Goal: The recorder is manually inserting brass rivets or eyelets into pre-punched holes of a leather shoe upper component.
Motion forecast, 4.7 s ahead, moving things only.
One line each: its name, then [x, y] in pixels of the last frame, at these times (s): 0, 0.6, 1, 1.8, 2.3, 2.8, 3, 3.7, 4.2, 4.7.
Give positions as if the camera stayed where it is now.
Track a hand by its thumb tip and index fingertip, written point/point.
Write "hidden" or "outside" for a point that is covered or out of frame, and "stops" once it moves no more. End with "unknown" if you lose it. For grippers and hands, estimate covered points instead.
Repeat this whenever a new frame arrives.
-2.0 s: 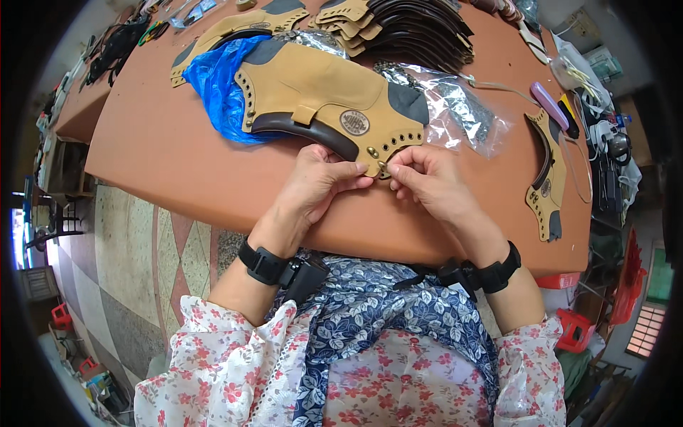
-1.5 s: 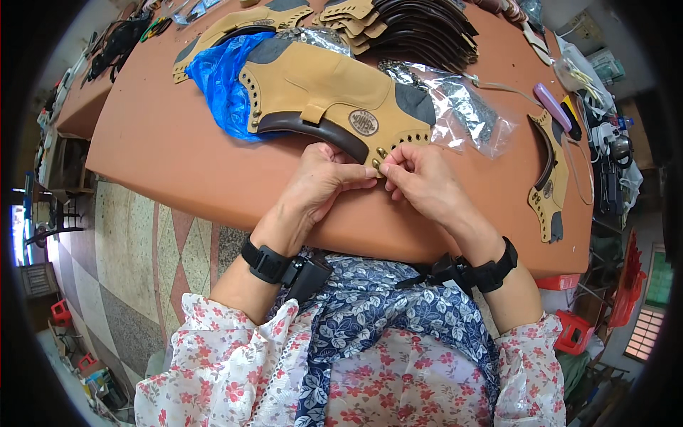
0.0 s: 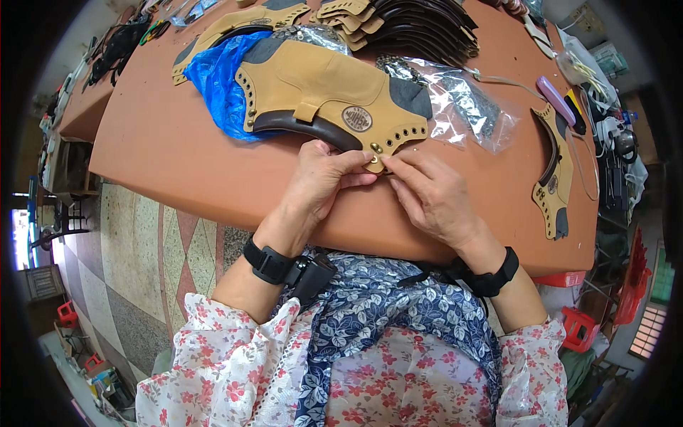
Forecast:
right hand: [399, 183]/[392, 161] [399, 187]/[385, 164] [398, 188]/[385, 167] [395, 190]/[387, 168] [394, 192]/[383, 168] [393, 196]/[385, 170] [394, 194]/[386, 168] [395, 191]/[386, 168] stops

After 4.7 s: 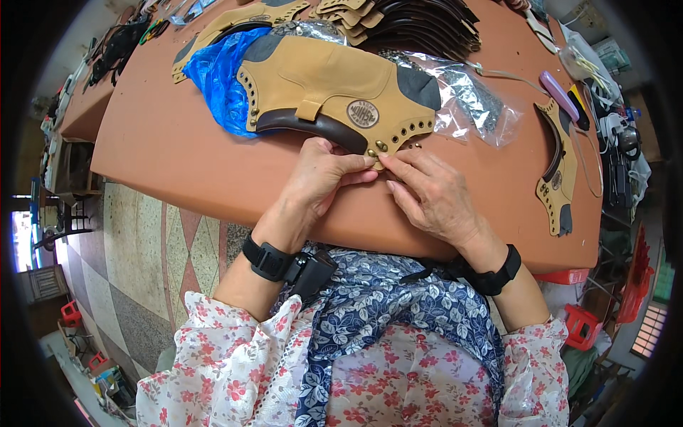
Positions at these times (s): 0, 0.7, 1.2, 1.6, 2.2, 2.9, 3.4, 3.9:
small brass rivet: [418, 145] [418, 145] [417, 146] [395, 149] [376, 153] stops
left hand: [370, 157]/[375, 144] [370, 154]/[372, 142] [365, 148]/[368, 141] [371, 150]/[373, 141] [372, 153]/[373, 140] [369, 153]/[374, 142] [368, 147]/[373, 141] [365, 136]/[371, 136]
right hand: [396, 184]/[389, 159] [438, 156]/[435, 146] [429, 148]/[431, 148] [411, 155]/[414, 150] [390, 155]/[390, 150] [392, 169]/[387, 157] [396, 173]/[384, 155] [398, 175]/[388, 151]

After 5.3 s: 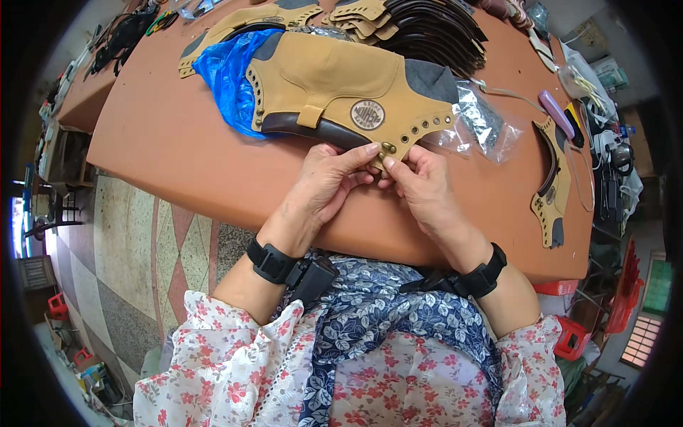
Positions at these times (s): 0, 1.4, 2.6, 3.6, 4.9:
left hand: [369, 145]/[379, 150] [371, 151]/[379, 151] [380, 161]/[389, 155] [372, 158]/[380, 151] [378, 150]/[381, 149]
right hand: [386, 157]/[377, 158] [389, 162]/[385, 169] [382, 155]/[374, 159] [396, 160]/[388, 167] [391, 167]/[388, 176]

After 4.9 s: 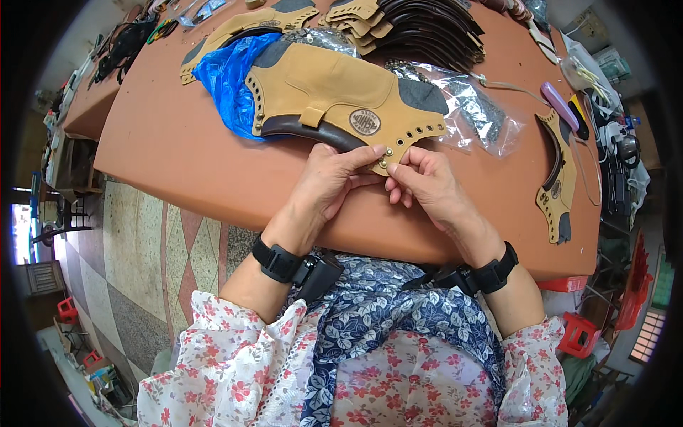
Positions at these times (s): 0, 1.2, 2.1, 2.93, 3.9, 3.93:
left hand: [377, 148]/[381, 147] [374, 155]/[381, 142] [373, 155]/[381, 146] [373, 157]/[380, 145] [370, 153]/[384, 161] [369, 154]/[383, 161]
right hand: [391, 165]/[389, 174] [388, 164]/[384, 168] [386, 160]/[382, 166] [382, 161]/[380, 164] stops

